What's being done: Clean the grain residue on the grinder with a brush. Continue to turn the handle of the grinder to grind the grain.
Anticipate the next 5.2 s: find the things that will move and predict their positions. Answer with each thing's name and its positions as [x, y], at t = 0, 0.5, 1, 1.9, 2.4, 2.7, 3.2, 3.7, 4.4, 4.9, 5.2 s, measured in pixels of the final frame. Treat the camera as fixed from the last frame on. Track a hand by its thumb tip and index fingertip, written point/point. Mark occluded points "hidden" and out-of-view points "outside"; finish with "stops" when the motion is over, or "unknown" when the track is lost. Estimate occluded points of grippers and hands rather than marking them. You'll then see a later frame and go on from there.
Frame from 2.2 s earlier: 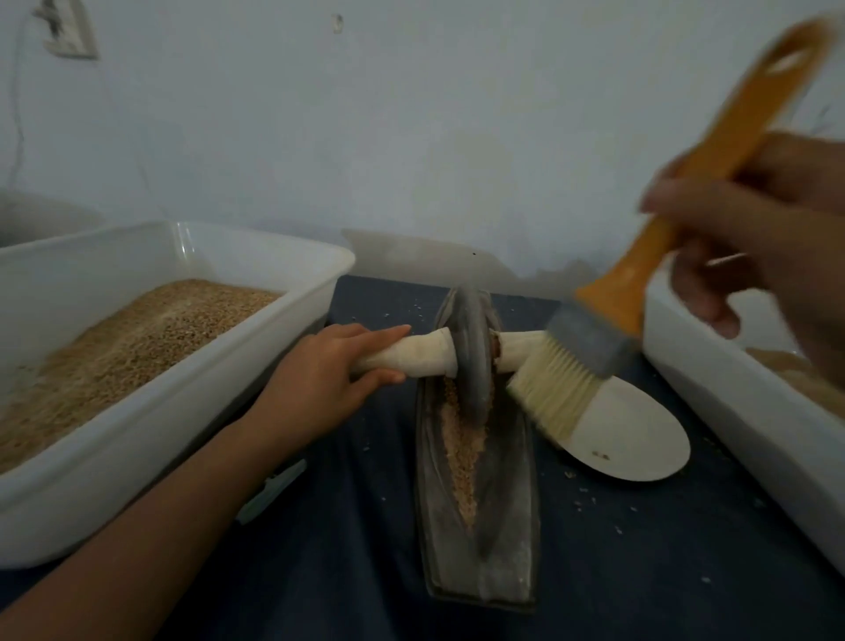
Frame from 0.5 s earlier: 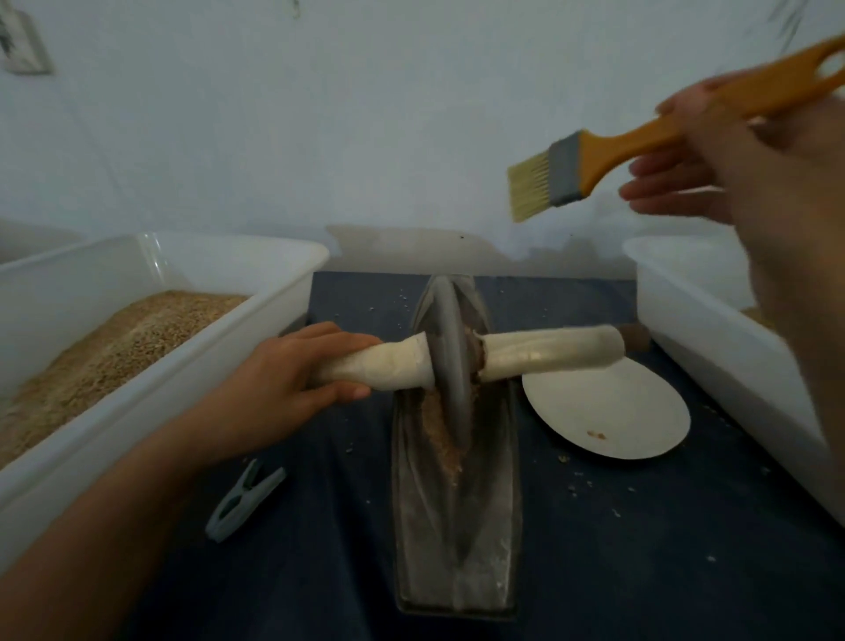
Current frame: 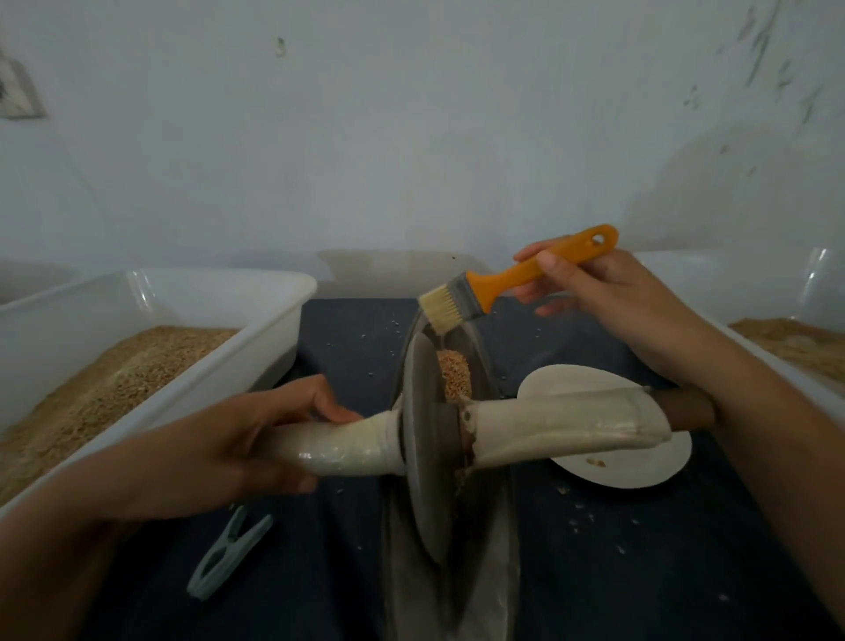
orange-handled brush: [518, 275] [492, 327] [505, 297] [484, 320] [500, 318] [582, 244] [672, 357] [654, 470] [654, 511] stops
metal grinding wheel with white-wrapped handles: [428, 440] [432, 454] [436, 455] [434, 452] [429, 442] [429, 438] [433, 435] [432, 435] [441, 408] [448, 390] [440, 391]
left hand: [318, 483]/[356, 430] [319, 481]/[345, 416] [320, 498]/[356, 442] [317, 497]/[353, 444] [322, 486]/[357, 430] [324, 486]/[361, 425] [326, 477]/[363, 427] [325, 472]/[358, 428] [355, 436]/[383, 380] [360, 409]/[387, 358] [354, 417]/[383, 363]
right hand: [539, 252]/[511, 259] [503, 310]/[479, 316] [520, 268]/[492, 284] [504, 307]/[478, 306] [515, 295]/[485, 311] [570, 224]/[559, 238] [690, 368]/[647, 336] [729, 595]/[639, 460] [544, 425]/[531, 376] [523, 393]/[507, 360] [518, 375]/[495, 345]

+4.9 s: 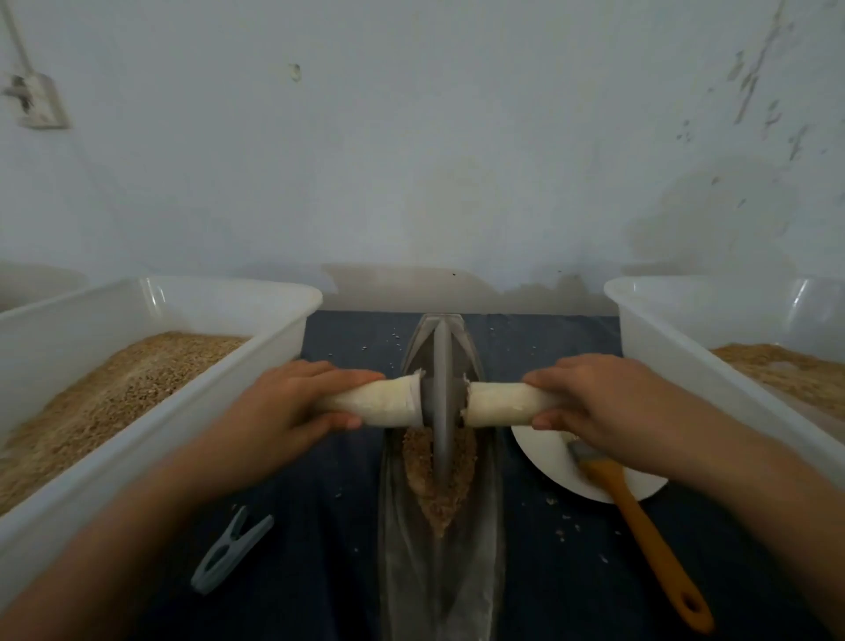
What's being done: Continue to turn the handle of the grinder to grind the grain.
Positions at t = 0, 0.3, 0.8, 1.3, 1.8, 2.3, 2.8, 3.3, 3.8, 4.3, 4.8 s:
metal grinding wheel with white-wrapped handles: [444, 402] [436, 402] [441, 429] [447, 400] [439, 389] [445, 412] [444, 433] [444, 408] [441, 391] [443, 418] [439, 443]
left hand: [360, 417]/[387, 369] [355, 424]/[383, 374] [356, 448]/[381, 399] [370, 421]/[392, 367] [361, 413]/[382, 359] [359, 429]/[387, 377] [356, 450]/[388, 402] [362, 432]/[386, 375] [362, 417]/[381, 363] [356, 436]/[386, 384] [347, 468]/[387, 423]
right hand: [515, 407]/[500, 375] [511, 390]/[490, 361] [503, 434]/[504, 402] [499, 402]/[493, 372] [502, 385]/[487, 340] [503, 408]/[494, 388] [510, 444]/[513, 425] [493, 413]/[487, 374] [499, 386]/[486, 349] [492, 414]/[493, 395] [494, 454]/[513, 434]

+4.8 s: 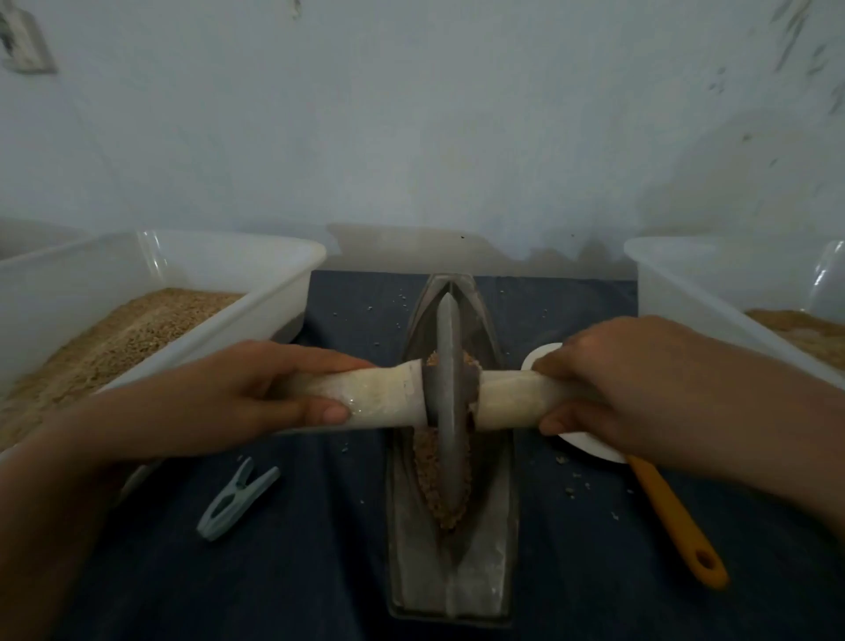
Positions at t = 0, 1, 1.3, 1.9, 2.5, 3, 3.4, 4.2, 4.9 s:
metal grinding wheel with white-wrapped handles: [450, 397] [454, 347] [449, 393] [451, 370] [457, 356] [459, 360] [456, 398] [456, 397] [447, 397]
left hand: [355, 419]/[396, 375] [369, 371]/[386, 318] [359, 414]/[397, 368] [364, 390]/[397, 337] [374, 381]/[397, 324] [376, 377]/[395, 322] [366, 414]/[400, 357] [357, 416]/[400, 354] [348, 412]/[394, 374]
right hand: [507, 409]/[528, 389] [506, 343]/[493, 301] [503, 399]/[501, 368] [503, 371]/[497, 344] [507, 362]/[502, 330] [512, 364]/[508, 341] [515, 422]/[564, 411] [514, 418]/[537, 404] [511, 411]/[520, 392]

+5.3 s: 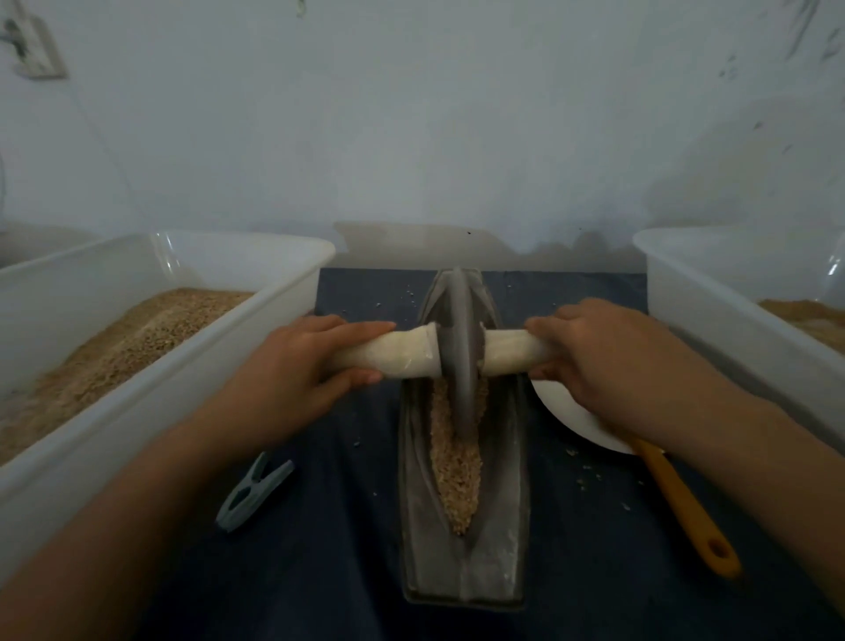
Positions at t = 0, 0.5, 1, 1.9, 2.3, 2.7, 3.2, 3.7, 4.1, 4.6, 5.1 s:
metal grinding wheel with white-wrapped handles: [461, 350] [459, 349] [459, 388] [462, 346] [459, 390] [465, 353] [460, 353] [459, 383] [461, 353] [460, 348] [458, 380]
left hand: [383, 372]/[404, 315] [381, 369]/[402, 320] [362, 412]/[403, 371] [381, 367]/[400, 313] [365, 414]/[404, 359] [386, 375]/[406, 317] [382, 374]/[403, 319] [362, 406]/[403, 362] [382, 375]/[403, 321] [382, 370]/[402, 320] [364, 404]/[409, 359]
right hand: [513, 354]/[505, 323] [516, 344]/[503, 312] [515, 388]/[513, 363] [512, 346]/[506, 309] [515, 398]/[513, 370] [509, 354]/[497, 317] [513, 348]/[501, 316] [519, 388]/[507, 363] [509, 354]/[500, 319] [512, 346]/[502, 310] [512, 384]/[511, 358]

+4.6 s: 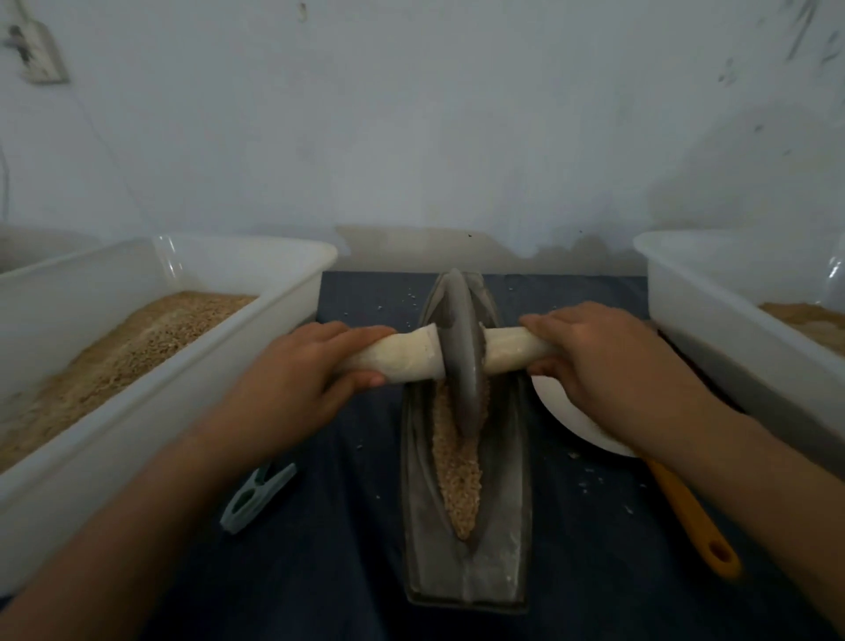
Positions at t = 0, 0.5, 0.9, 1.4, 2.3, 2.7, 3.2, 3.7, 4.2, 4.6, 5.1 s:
metal grinding wheel with white-wrapped handles: [462, 352] [460, 383] [463, 368] [469, 352] [463, 385] [465, 346] [466, 384] [464, 384] [463, 353] [458, 378] [461, 390]
left hand: [384, 373]/[404, 324] [367, 408]/[412, 363] [379, 393]/[407, 338] [385, 373]/[402, 316] [384, 410]/[414, 350] [380, 372]/[398, 315] [385, 402]/[414, 356] [368, 411]/[408, 360] [384, 373]/[404, 318] [382, 400]/[411, 350] [364, 419]/[408, 365]
right hand: [513, 349]/[503, 314] [514, 388]/[512, 362] [509, 373]/[500, 344] [510, 355]/[499, 314] [517, 396]/[521, 370] [517, 347]/[506, 307] [521, 387]/[519, 362] [515, 391]/[518, 365] [513, 351]/[499, 312] [510, 374]/[504, 355] [519, 391]/[511, 367]

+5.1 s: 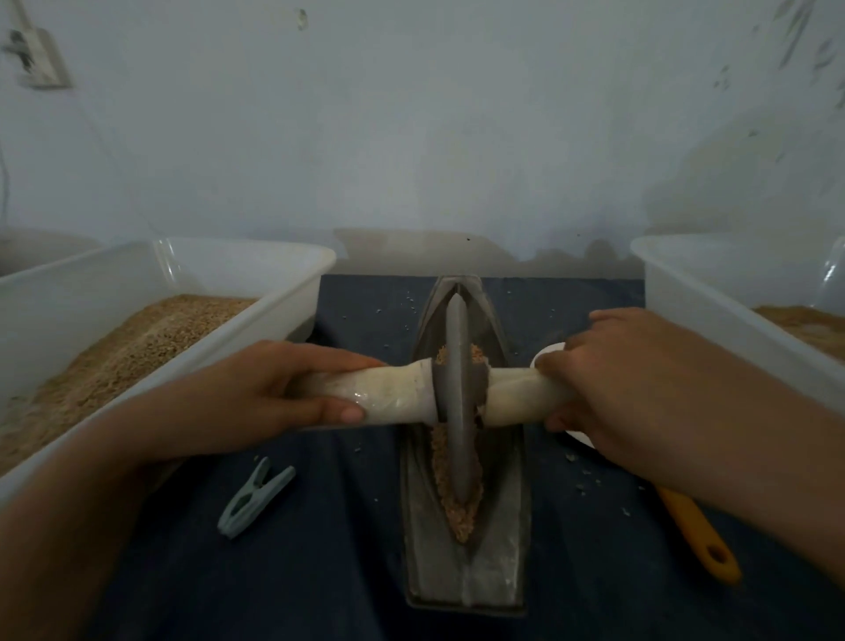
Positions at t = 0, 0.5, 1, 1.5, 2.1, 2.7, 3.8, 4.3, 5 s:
metal grinding wheel with white-wrapped handles: [459, 393] [462, 363] [461, 350] [462, 393] [456, 395] [460, 392] [466, 350] [462, 370] [455, 363]
left hand: [363, 421]/[407, 368] [384, 387]/[407, 331] [381, 374]/[399, 319] [375, 412]/[409, 366] [367, 419]/[403, 374] [364, 416]/[402, 371] [383, 374]/[397, 315] [384, 391]/[410, 336] [382, 384]/[405, 336]
right hand: [517, 393]/[509, 370] [507, 365]/[502, 334] [512, 343]/[499, 305] [515, 397]/[515, 370] [509, 401]/[513, 371] [511, 402]/[515, 371] [516, 349]/[506, 297] [511, 371]/[503, 342] [505, 358]/[492, 317]

